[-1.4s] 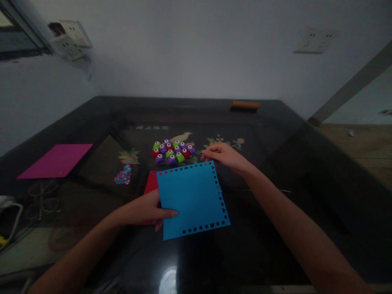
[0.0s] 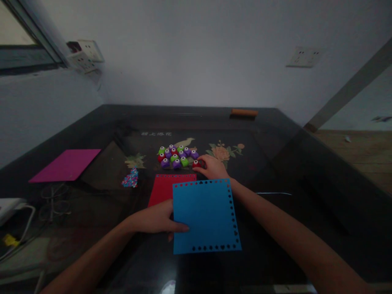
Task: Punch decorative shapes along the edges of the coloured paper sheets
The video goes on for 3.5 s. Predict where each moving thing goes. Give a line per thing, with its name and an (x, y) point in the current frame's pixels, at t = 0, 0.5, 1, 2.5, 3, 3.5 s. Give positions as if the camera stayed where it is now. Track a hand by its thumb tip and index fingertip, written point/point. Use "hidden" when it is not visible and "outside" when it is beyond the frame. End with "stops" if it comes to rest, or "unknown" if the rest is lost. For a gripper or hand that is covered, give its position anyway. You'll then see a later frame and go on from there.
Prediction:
blue paper sheet with punched edges: (205, 215) (204, 208) (202, 166) (201, 163) (200, 167) (198, 167)
small red craft punch: (198, 165) (203, 164) hidden (224, 193) stops
left hand: (189, 231)/(196, 209) (190, 225)/(190, 211) (200, 183)/(193, 186) (208, 190)/(205, 194) (207, 195)/(208, 196) (204, 199)/(206, 196)
right hand: (194, 169)/(198, 162) (198, 166)/(202, 165) (223, 177)/(221, 172) (220, 200)/(220, 189) (217, 203)/(217, 192) (217, 200)/(217, 192)

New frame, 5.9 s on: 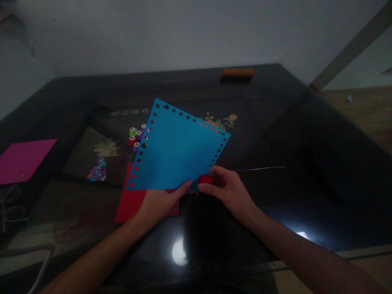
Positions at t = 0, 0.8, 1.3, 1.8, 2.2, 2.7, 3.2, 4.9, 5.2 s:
blue paper sheet with punched edges: (175, 149) (172, 150) (175, 147) (173, 148) (174, 150) (173, 152) (165, 154) (161, 149) (160, 146)
small red craft punch: (205, 181) (204, 180) (203, 179) (203, 179) (204, 181) (206, 182) (204, 184) (217, 164) (218, 164)
left hand: (189, 180)/(186, 178) (187, 180)/(186, 179) (188, 178)/(184, 177) (188, 181)/(187, 179) (189, 182)/(187, 185) (189, 184)/(188, 182) (181, 187)/(185, 184) (183, 176)/(182, 176) (182, 173)/(181, 171)
right hand: (197, 187)/(199, 180) (195, 189)/(197, 179) (195, 188)/(197, 182) (195, 189)/(196, 178) (196, 188)/(196, 178) (197, 190)/(197, 179) (194, 197)/(197, 181) (218, 160)/(212, 156) (211, 170)/(210, 159)

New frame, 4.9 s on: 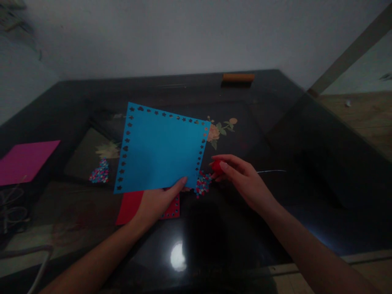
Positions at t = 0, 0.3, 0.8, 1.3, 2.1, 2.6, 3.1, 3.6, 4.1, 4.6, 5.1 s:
blue paper sheet with punched edges: (163, 152) (162, 148) (169, 147) (173, 147) (177, 149) (184, 149) (184, 149) (186, 149) (189, 152) (199, 156) (201, 163)
small red craft punch: (217, 167) (218, 167) (229, 152) (254, 131) (256, 133) stops
left hand: (184, 179)/(183, 178) (184, 175)/(182, 173) (185, 176)/(182, 174) (187, 179)/(183, 182) (189, 181)/(186, 181) (191, 185)/(190, 175) (193, 188)/(192, 181) (194, 187)/(191, 177) (195, 188)/(195, 186) (174, 167)/(159, 145) (192, 188)/(193, 188)
right hand: (219, 163)/(213, 159) (212, 173)/(211, 162) (224, 159)/(224, 147) (251, 135)/(252, 128) (254, 131)/(257, 125) (202, 186)/(206, 186) (201, 190)/(208, 189) (201, 191)/(208, 192) (202, 190)/(206, 192) (202, 183)/(205, 189) (194, 187)/(202, 191)

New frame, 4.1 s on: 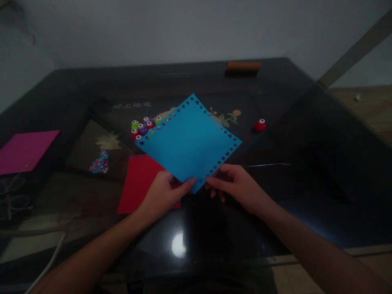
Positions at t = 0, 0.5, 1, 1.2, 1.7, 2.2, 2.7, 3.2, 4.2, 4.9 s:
blue paper sheet with punched edges: (190, 142) (201, 147) (204, 154) (208, 154) (209, 155) (209, 155) (210, 156) (226, 146) (229, 146) (205, 153)
left hand: (197, 180)/(197, 178) (175, 157)/(160, 135) (194, 179)/(194, 180) (194, 180)/(194, 181) (193, 180)/(193, 184) (193, 180)/(195, 184) (193, 178)/(194, 182) (188, 172)/(188, 174) (190, 173)/(195, 172) (184, 157)/(183, 143)
right hand: (204, 181)/(208, 184) (204, 174)/(207, 180) (196, 178)/(204, 183) (197, 179)/(202, 184) (196, 180)/(201, 184) (196, 178)/(202, 184) (198, 177)/(204, 186) (220, 155)/(221, 158) (221, 157)/(222, 159) (199, 193)/(197, 174)

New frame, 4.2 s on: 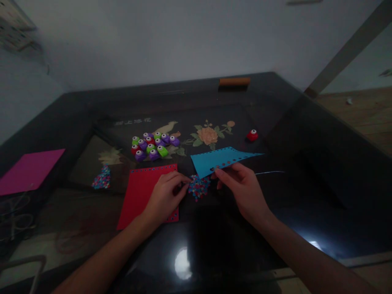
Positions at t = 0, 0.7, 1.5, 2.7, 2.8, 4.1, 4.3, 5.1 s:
blue paper sheet with punched edges: (220, 159) (200, 166) (196, 163) (261, 170) (261, 172) (258, 181) stops
left hand: (187, 185)/(192, 184) (179, 171)/(179, 157) (177, 171)/(178, 160) (229, 220)/(248, 217) (238, 224)/(257, 220) (241, 221)/(252, 204) (241, 222)/(251, 203) (240, 220)/(247, 202)
right hand: (214, 169)/(215, 171) (194, 206)/(192, 187) (220, 163)/(219, 168) (285, 166)/(283, 155) (286, 168)/(284, 157) (279, 173)/(276, 164) (279, 173)/(276, 165) (276, 172)/(274, 164)

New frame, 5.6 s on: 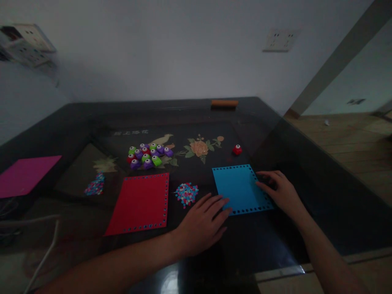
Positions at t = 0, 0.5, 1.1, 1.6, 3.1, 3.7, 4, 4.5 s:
red paper sheet with punched edges: (141, 202) (141, 202) (141, 202) (144, 201) (138, 188) (150, 166) (151, 164) (152, 162)
left hand: (225, 228)/(233, 212) (150, 180)/(160, 175) (144, 187)/(145, 175) (146, 189)/(147, 173) (131, 170)/(132, 163) (140, 181)/(139, 189) (141, 182)/(133, 198) (139, 182)/(134, 200)
right hand: (258, 181)/(257, 175) (247, 173)/(245, 171) (159, 190)/(165, 171) (162, 192)/(165, 172) (161, 172)/(171, 173) (174, 152)/(184, 153) (172, 151)/(178, 152) (166, 163)/(174, 167)

